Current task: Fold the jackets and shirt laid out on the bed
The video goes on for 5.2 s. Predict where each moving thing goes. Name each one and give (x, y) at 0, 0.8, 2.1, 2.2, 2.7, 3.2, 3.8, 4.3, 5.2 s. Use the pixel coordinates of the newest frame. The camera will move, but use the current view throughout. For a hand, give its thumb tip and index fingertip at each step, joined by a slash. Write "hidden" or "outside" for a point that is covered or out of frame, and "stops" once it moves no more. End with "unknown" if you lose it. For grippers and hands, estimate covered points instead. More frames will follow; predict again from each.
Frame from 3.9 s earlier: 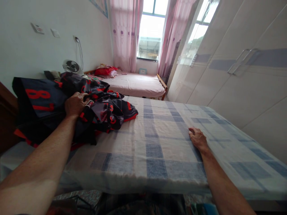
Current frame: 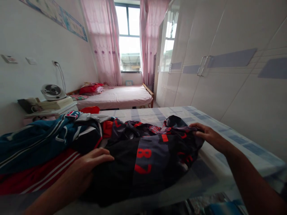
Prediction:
black and red patterned hooded jacket: (146, 160) (151, 158) (152, 123) (150, 120) (151, 132) (151, 130) (150, 127) stops
teal and grey varsity jacket: (40, 139) (40, 139) (40, 139) (40, 139) (40, 139) (40, 139) (40, 139) (40, 139) (65, 127)
left hand: (93, 171)/(112, 162) (113, 162)/(115, 152) (107, 118)/(108, 114) (111, 103)/(111, 101) (131, 135)/(131, 129) (129, 136)/(130, 130) (127, 137)/(129, 130) (115, 131)/(110, 127) (117, 120)/(117, 123)
right hand: (192, 131)/(187, 127) (177, 125)/(177, 125) (184, 103)/(180, 104) (186, 91)/(183, 92) (165, 127)/(166, 122) (166, 128)/(166, 124) (166, 129)/(166, 125) stops

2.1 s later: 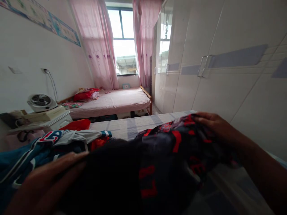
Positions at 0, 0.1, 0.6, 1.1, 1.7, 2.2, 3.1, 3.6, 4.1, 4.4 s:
black and red patterned hooded jacket: (150, 167) (148, 155) (150, 154) (151, 150) (149, 146) stops
teal and grey varsity jacket: (36, 152) (36, 152) (36, 152) (36, 152) (36, 152) (36, 152) (38, 158) (34, 163) (31, 162) (37, 155)
red-orange garment: (99, 144) (99, 144) (99, 144) (99, 144) (99, 144) (99, 144) (99, 154) (99, 155) (97, 140) (97, 139)
left hand: (84, 152)/(90, 141) (92, 128)/(95, 121) (126, 158)/(126, 148) (124, 158)/(126, 148) (122, 158)/(125, 149) (107, 153)/(101, 146) (109, 137)/(110, 140) (104, 148)/(108, 142) (100, 133)/(98, 130) (110, 136)/(113, 138)
right hand: (191, 118)/(186, 117) (191, 101)/(187, 101) (168, 142)/(168, 135) (169, 143)/(168, 137) stops

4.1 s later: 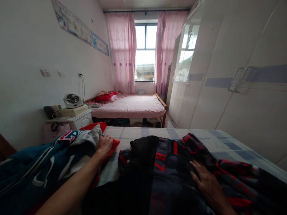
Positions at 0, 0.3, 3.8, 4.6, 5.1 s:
black and red patterned hooded jacket: (166, 174) (166, 174) (169, 179) (165, 168) (166, 173)
teal and grey varsity jacket: (54, 158) (65, 151) stops
left hand: (114, 141)/(112, 137) (123, 147)/(126, 150) (110, 206)/(108, 202) (117, 174)/(118, 170) (118, 180)/(118, 178)
right hand: (191, 173)/(189, 163) (191, 172)/(189, 163) (235, 190)/(227, 185) (228, 175)/(225, 177) (228, 197)/(224, 187)

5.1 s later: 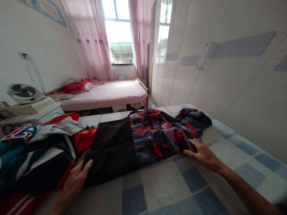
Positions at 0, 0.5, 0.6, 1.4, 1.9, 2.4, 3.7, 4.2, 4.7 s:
black and red patterned hooded jacket: (141, 143) (143, 151) (142, 151) (141, 151) (141, 148) (141, 146) (149, 144) (145, 145) (146, 145)
left hand: (96, 160)/(98, 158) (87, 170)/(88, 169) (88, 172)/(87, 167) unknown
right hand: (185, 148)/(185, 142) (193, 147)/(193, 149) (193, 148)/(191, 148) (167, 112)/(164, 113) (180, 136)/(183, 135) (162, 144)/(159, 133) (168, 142)/(165, 134) (172, 141)/(169, 139) (175, 138)/(172, 130)

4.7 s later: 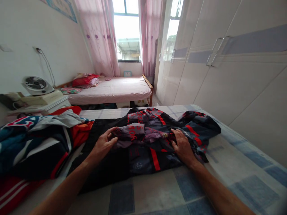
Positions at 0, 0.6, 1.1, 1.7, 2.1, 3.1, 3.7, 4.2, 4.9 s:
black and red patterned hooded jacket: (141, 145) (139, 147) (140, 147) (141, 146) (140, 146) (140, 150) (141, 148) (139, 146) (136, 153)
left hand: (121, 137)/(118, 127) (90, 169)/(96, 156) (106, 165)/(110, 152) (107, 124)/(107, 120) (107, 120)/(106, 118) (89, 148)/(105, 142) (121, 127)/(119, 119) (100, 119)/(103, 116) (96, 156)/(103, 153)
right hand: (174, 140)/(171, 130) (178, 149)/(175, 152) (160, 162)/(154, 148) (163, 113)/(165, 111) (161, 112)/(161, 113) (173, 132)/(172, 133) (175, 130)/(172, 129) (174, 136)/(172, 128) (163, 133)/(161, 128)

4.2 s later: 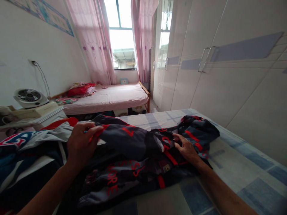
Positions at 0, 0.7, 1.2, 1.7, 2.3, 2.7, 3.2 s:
black and red patterned hooded jacket: (141, 156) (138, 165) (145, 159) (143, 161) (140, 164) (142, 163) (146, 163)
left hand: (100, 131)/(102, 128) (96, 172)/(103, 168) (136, 161)/(139, 149) stops
right hand: (175, 143)/(173, 135) (164, 141)/(161, 135) (198, 124)/(202, 119) unknown

